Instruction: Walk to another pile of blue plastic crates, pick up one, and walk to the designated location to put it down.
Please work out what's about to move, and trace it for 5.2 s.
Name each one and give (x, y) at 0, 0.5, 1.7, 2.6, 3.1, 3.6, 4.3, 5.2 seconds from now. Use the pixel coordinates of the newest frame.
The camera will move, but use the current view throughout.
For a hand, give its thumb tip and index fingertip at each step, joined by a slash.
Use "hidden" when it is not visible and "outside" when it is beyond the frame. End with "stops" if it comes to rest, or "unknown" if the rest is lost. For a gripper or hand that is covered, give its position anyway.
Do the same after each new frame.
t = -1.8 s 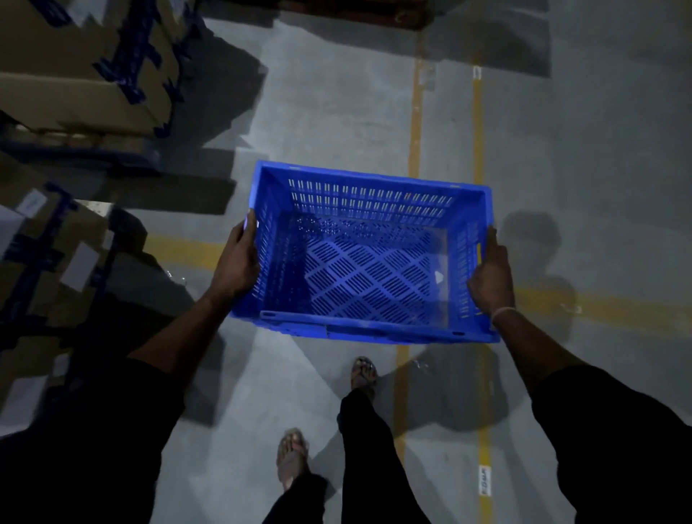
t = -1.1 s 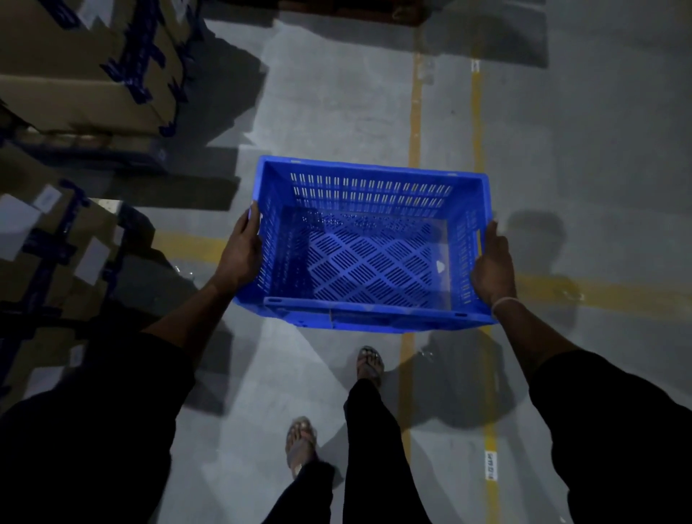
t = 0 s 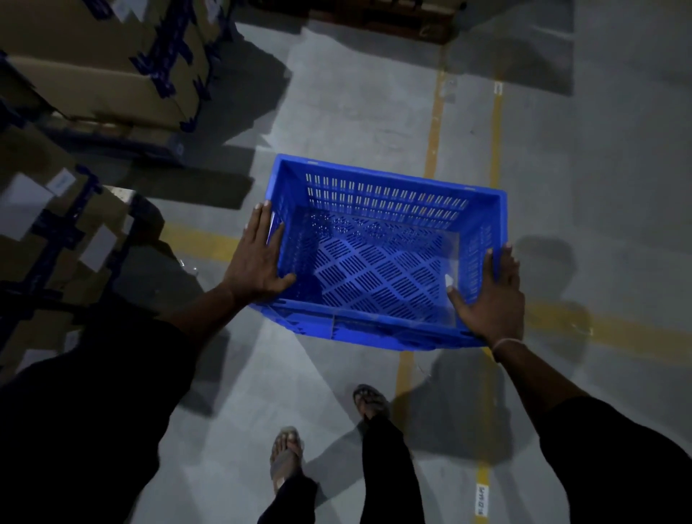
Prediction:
left hand: (301, 273)/(282, 224) (315, 302)/(280, 250) outside outside unknown
right hand: (451, 289)/(494, 249) (438, 294)/(471, 255) (206, 471)/(183, 398) outside unknown

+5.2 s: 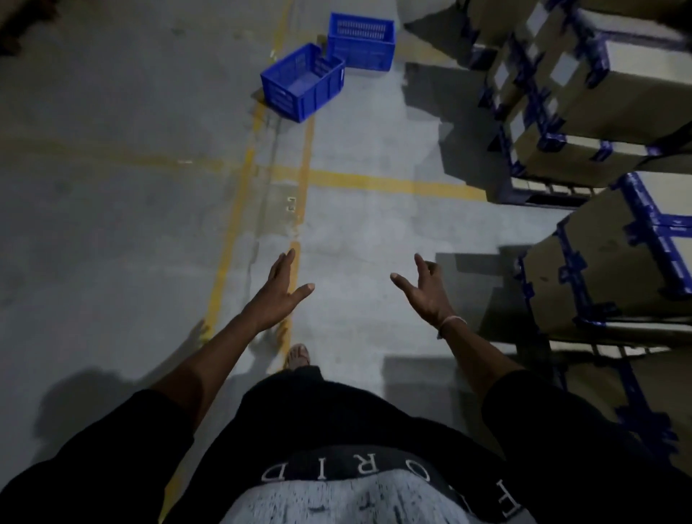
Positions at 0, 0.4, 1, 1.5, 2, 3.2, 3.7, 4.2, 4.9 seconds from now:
blue plastic crate with lattice bottom: (361, 42) (361, 42) (361, 42) (361, 42) (361, 42) (361, 42) (362, 46) (362, 53) outside
left hand: (313, 284)/(292, 249) (306, 161)/(294, 135) (353, 41)/(340, 26) outside outside outside (345, 20)/(338, 20) (339, 29)/(333, 27) outside
right hand: (394, 275)/(416, 257) (376, 162)/(397, 158) (410, 37)/(425, 42) outside/(422, 2) outside outside (383, 25)/(391, 29) (387, 29)/(392, 30) outside

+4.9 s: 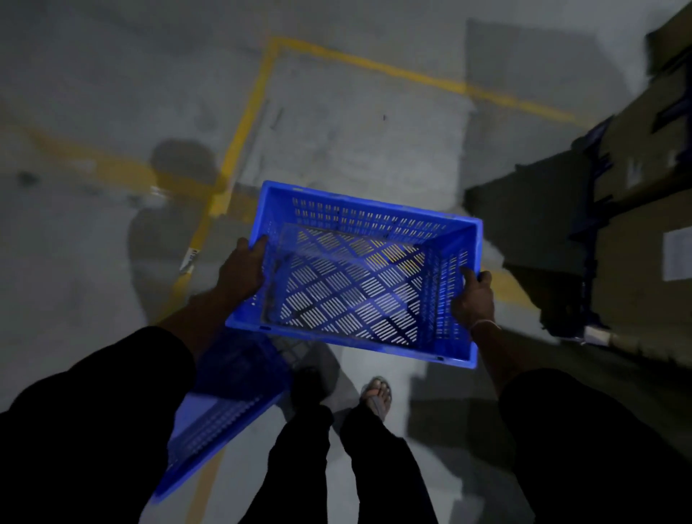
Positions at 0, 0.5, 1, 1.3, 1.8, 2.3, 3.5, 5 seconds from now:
blue plastic crate with lattice bottom: (360, 276) (347, 288) (326, 358) (284, 429) outside outside outside hidden
left hand: (256, 271)/(260, 237) (176, 344)/(172, 297) outside/(154, 513) outside outside outside unknown
right hand: (457, 302)/(462, 274) (507, 309)/(499, 264) (475, 303)/(452, 266) (404, 341)/(370, 314) outside outside unknown

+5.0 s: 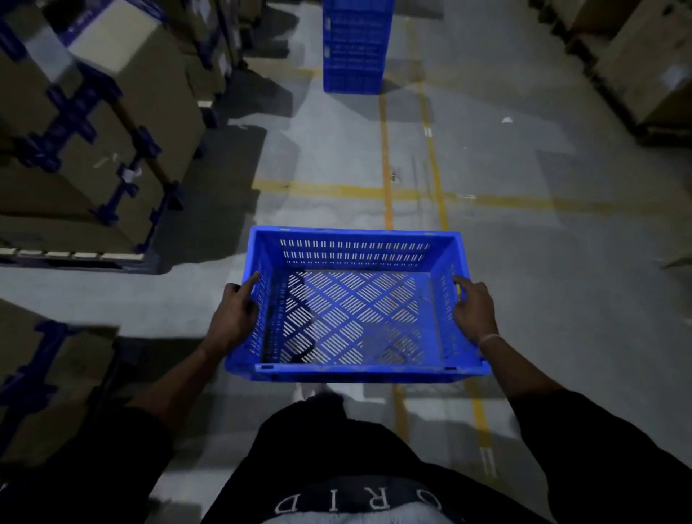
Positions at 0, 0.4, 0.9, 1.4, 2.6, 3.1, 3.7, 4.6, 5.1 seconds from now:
blue plastic crate with lattice bottom: (357, 306) (349, 217) (359, 132) (361, 75) outside outside outside outside outside
left hand: (255, 307)/(255, 273) (263, 184)/(265, 158) (295, 88)/(298, 69) (307, 33)/(308, 17) outside outside outside outside outside
right hand: (465, 307)/(457, 282) (437, 199)/(431, 179) (431, 100)/(427, 88) (420, 35)/(417, 26) outside outside outside outside outside

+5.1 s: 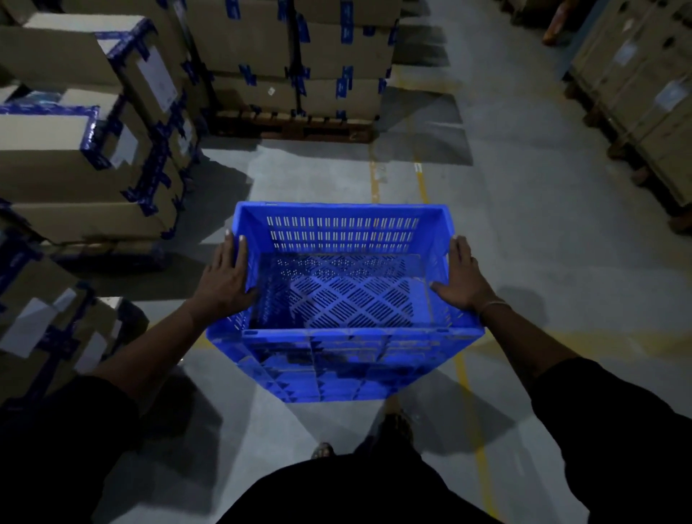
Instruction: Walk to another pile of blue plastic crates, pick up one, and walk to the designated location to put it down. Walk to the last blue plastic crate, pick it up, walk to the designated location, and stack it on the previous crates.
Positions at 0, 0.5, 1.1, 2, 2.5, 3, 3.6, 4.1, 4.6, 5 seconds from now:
left hand: (261, 291)/(243, 243) (265, 286)/(242, 247) (284, 305)/(266, 257) (523, 518)/(521, 448) outside outside unknown
right hand: (430, 286)/(453, 240) (439, 279)/(454, 235) (437, 303)/(460, 264) outside outside unknown

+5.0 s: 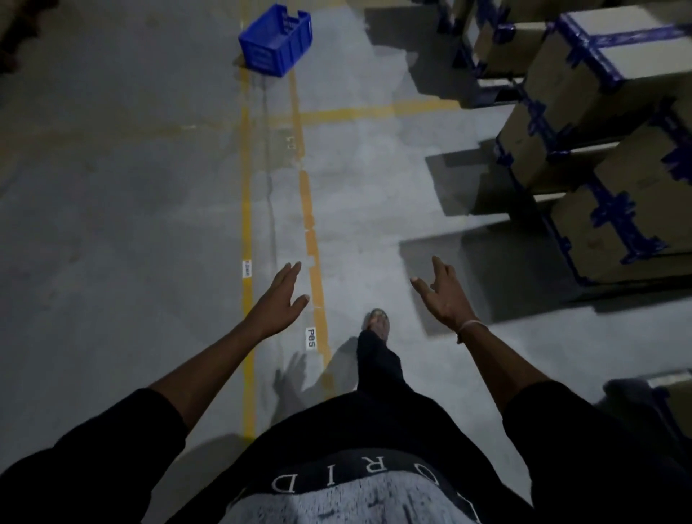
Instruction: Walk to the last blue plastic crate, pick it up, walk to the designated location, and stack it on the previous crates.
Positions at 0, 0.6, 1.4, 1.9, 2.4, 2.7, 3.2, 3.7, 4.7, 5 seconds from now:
blue plastic crate with solid bottom and notched rim: (276, 40) (276, 40) (276, 40) (276, 40) (276, 40) (276, 40) (276, 40) (276, 40) (275, 29) (269, 2)
left hand: (306, 296)/(297, 263) (323, 135)/(310, 117) (307, 12)/outside outside outside outside outside outside (263, 36)/(255, 38) (257, 6)/(248, 8)
right hand: (411, 276)/(433, 258) (400, 117)/(410, 120) outside/(378, 6) outside outside outside outside outside (292, 7)/(287, 9) outside

